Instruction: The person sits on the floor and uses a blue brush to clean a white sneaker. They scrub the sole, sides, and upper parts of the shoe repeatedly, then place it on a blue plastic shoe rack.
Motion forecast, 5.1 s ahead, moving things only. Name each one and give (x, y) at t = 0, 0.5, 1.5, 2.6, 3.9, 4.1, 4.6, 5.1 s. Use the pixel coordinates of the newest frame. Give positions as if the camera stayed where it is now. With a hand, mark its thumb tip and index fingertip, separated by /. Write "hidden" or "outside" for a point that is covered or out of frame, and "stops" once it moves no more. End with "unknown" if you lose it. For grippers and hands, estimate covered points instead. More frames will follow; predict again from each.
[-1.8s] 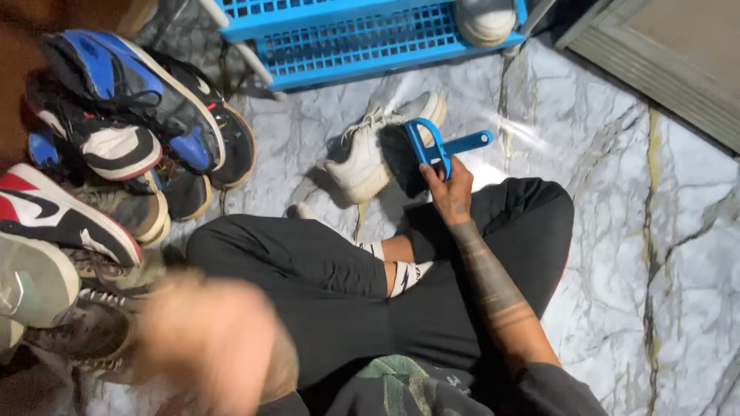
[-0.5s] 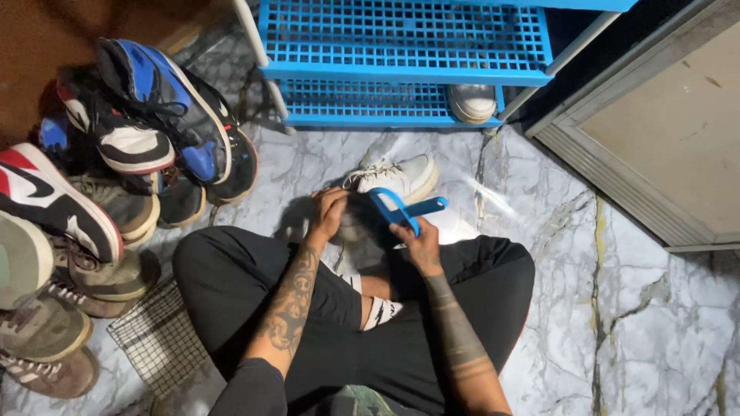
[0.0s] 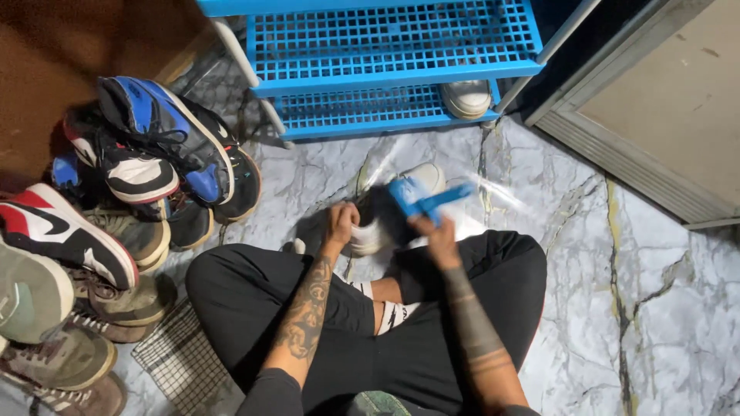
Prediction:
white sneaker: (387, 205) (377, 204) (385, 209) (387, 212) (388, 200) (391, 196) (381, 198) (368, 196)
blue brush with black bristles: (414, 205) (450, 188) (494, 191) (452, 193) (415, 197) (490, 188) (479, 188) (466, 186)
left hand: (350, 204)/(354, 221) (332, 198)/(340, 213) (354, 202)/(347, 216) (360, 213)/(355, 213) (367, 230)/(342, 186) (365, 229)/(344, 186) (349, 216)/(326, 186) (335, 213)/(313, 196)
right hand: (420, 215)/(427, 215) (448, 214)/(452, 216) (465, 199)/(474, 203) (452, 207)/(470, 212) (423, 212)/(432, 216) (468, 197)/(475, 200) (466, 197)/(476, 206) (458, 197)/(468, 207)

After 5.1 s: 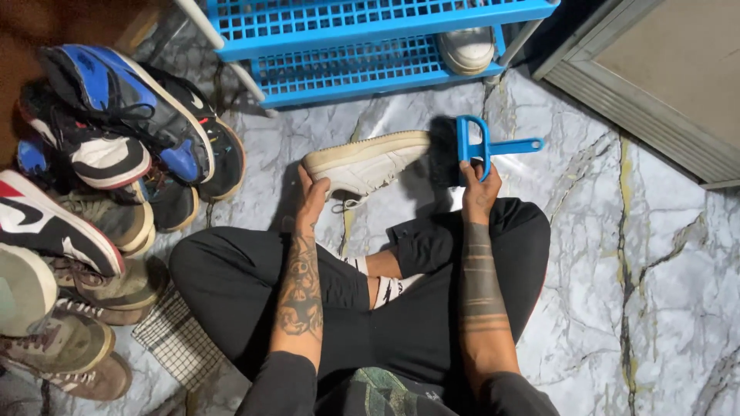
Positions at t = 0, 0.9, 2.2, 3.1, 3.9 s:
white sneaker: (365, 164) (364, 162) (375, 158) (382, 156) (375, 159)
blue brush with black bristles: (472, 150) (467, 150) (396, 168) (380, 165) (417, 163)
left hand: (331, 183)/(307, 166) (327, 181)/(300, 163) (365, 187)/(321, 151) (372, 193)/(337, 157) (370, 188)/(332, 153)
right hand: (463, 162)/(473, 174) (461, 163)/(467, 165) (401, 184)/(409, 192) (388, 184)/(392, 191) (419, 178)/(428, 188)

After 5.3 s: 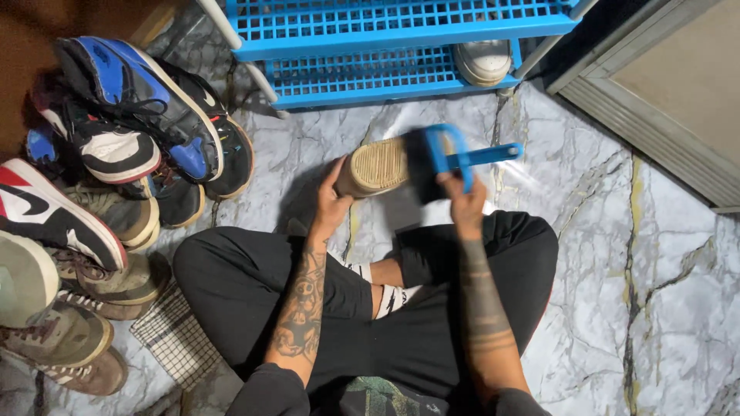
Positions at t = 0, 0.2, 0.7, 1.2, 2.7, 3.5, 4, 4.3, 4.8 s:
white sneaker: (391, 165) (392, 171) (384, 190) (394, 196) (384, 201) (383, 189) (390, 191) (387, 183) (377, 179)
blue brush with black bristles: (449, 161) (472, 161) (466, 163) (452, 168) (432, 172) (425, 183) (405, 185) (490, 173) (484, 175)
left hand: (351, 195)/(345, 154) (341, 180)/(342, 165) (333, 178)/(336, 173) (351, 189)/(360, 190) (338, 187)/(330, 177) (346, 195)/(340, 166) (343, 195)/(345, 168) (340, 191)/(338, 163) (328, 187)/(324, 159)
right hand: (442, 181)/(448, 184) (457, 180)/(466, 181) (450, 184)/(459, 191) (444, 181)/(455, 193) (437, 187)/(444, 192) (438, 193)/(446, 205) (420, 195)/(435, 202) (469, 186)/(477, 201) (463, 190)/(473, 204)

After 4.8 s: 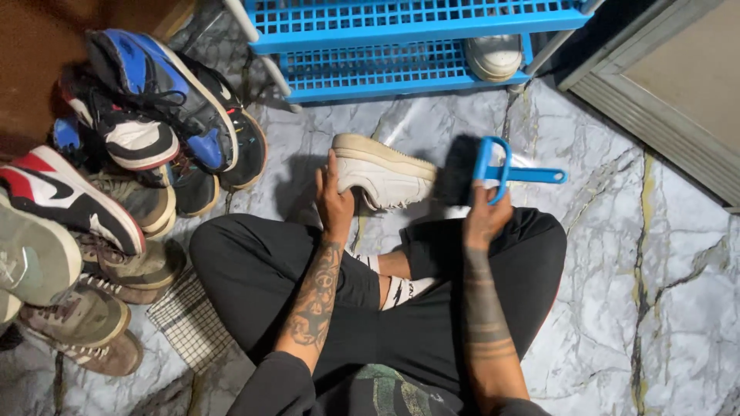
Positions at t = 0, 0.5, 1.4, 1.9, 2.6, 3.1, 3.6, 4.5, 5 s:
white sneaker: (384, 173) (378, 170) (378, 155) (396, 159) (443, 179) (401, 181) (397, 168) (356, 166) (351, 166)
blue brush with black bristles: (490, 172) (500, 174) (465, 170) (491, 160) (569, 177) (543, 167) (493, 158) (475, 164) (423, 179)
left hand: (336, 181)/(332, 153) (321, 179)/(311, 151) (345, 156)/(345, 138) (393, 123)/(408, 118) (473, 140)/(487, 144) (456, 177)/(459, 158) (404, 173)/(404, 165) (370, 173)/(363, 173) (363, 170)/(365, 167)
right hand: (469, 186)/(478, 201) (478, 186)/(485, 199) (456, 182)/(467, 196) (481, 171)/(489, 189) (554, 175)/(568, 181) (528, 171)/(534, 184) (477, 178)/(492, 177) (451, 187)/(468, 185) (423, 197)/(430, 199)

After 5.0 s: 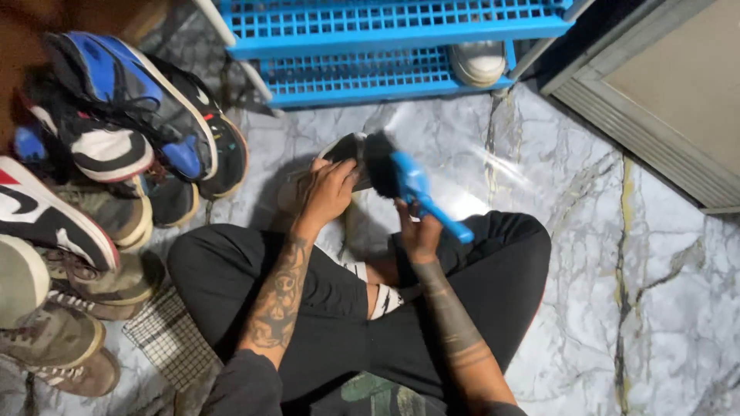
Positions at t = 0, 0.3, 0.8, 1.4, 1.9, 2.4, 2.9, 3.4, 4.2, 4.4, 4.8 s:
white sneaker: (335, 171) (328, 153) (314, 146) (311, 154) (307, 151) (291, 142) (280, 144) (298, 151) (312, 176) (304, 171) (331, 162)
blue brush with black bristles: (409, 183) (418, 179) (376, 172) (345, 170) (333, 171) (328, 184) (339, 185) (368, 198) (428, 163) (422, 183) (446, 176)
left hand: (347, 176)/(349, 172) (336, 154)/(334, 145) (314, 148)/(314, 138) (307, 148)/(312, 142) (298, 139)/(302, 130) (272, 144)/(280, 125) (261, 131)/(264, 123) (283, 139)/(288, 133) (340, 174)/(354, 167) (339, 169)/(351, 163) (366, 186)/(372, 186)
right hand: (409, 201)/(417, 204) (401, 189)/(412, 206) (383, 191)/(382, 189) (364, 191)/(366, 195) (352, 192)/(353, 196) (339, 200)/(346, 203) (337, 196)/(342, 200) (374, 208)/(376, 210) (413, 184)/(417, 188) (430, 196)/(429, 202) (432, 191)/(438, 196)

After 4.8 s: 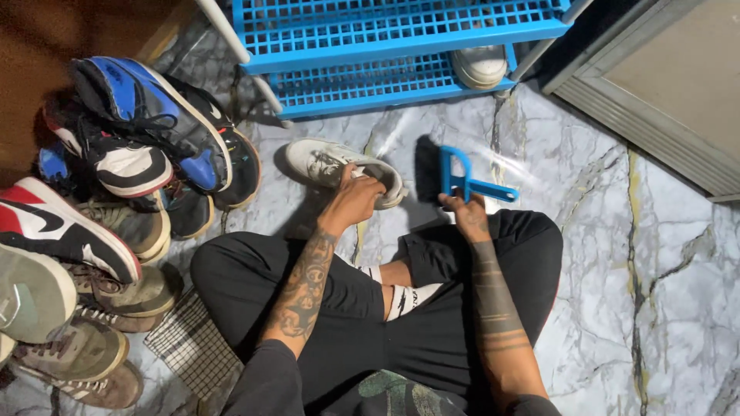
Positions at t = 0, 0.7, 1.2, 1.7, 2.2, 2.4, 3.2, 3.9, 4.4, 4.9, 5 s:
white sneaker: (343, 171) (373, 166) (367, 178) (352, 190) (369, 206) (368, 195) (366, 188) (364, 181) (354, 181) (354, 171) (352, 170)
blue brush with black bristles: (454, 180) (455, 180) (403, 208) (405, 185) (428, 179) (413, 189) (439, 171) (434, 163) (436, 170) (413, 182) (361, 243)
left hand: (378, 193)/(384, 193) (378, 204)/(379, 190) (355, 219)/(346, 193) (322, 219)/(324, 211) (324, 210)/(328, 204) (321, 186)/(327, 201) (312, 178)/(319, 196) (316, 175)/(326, 187) (305, 176)/(314, 186) (306, 173)/(312, 178) (305, 171)/(314, 180)
right hand: (441, 195)/(447, 200) (432, 197)/(432, 193) (428, 215)/(432, 212) (412, 206)/(415, 208) (434, 204)/(438, 205) (423, 205)/(432, 203) (447, 205)/(449, 202) (433, 195)/(437, 196) (440, 203)/(443, 200) (435, 207)/(435, 203) (412, 219)/(412, 217)

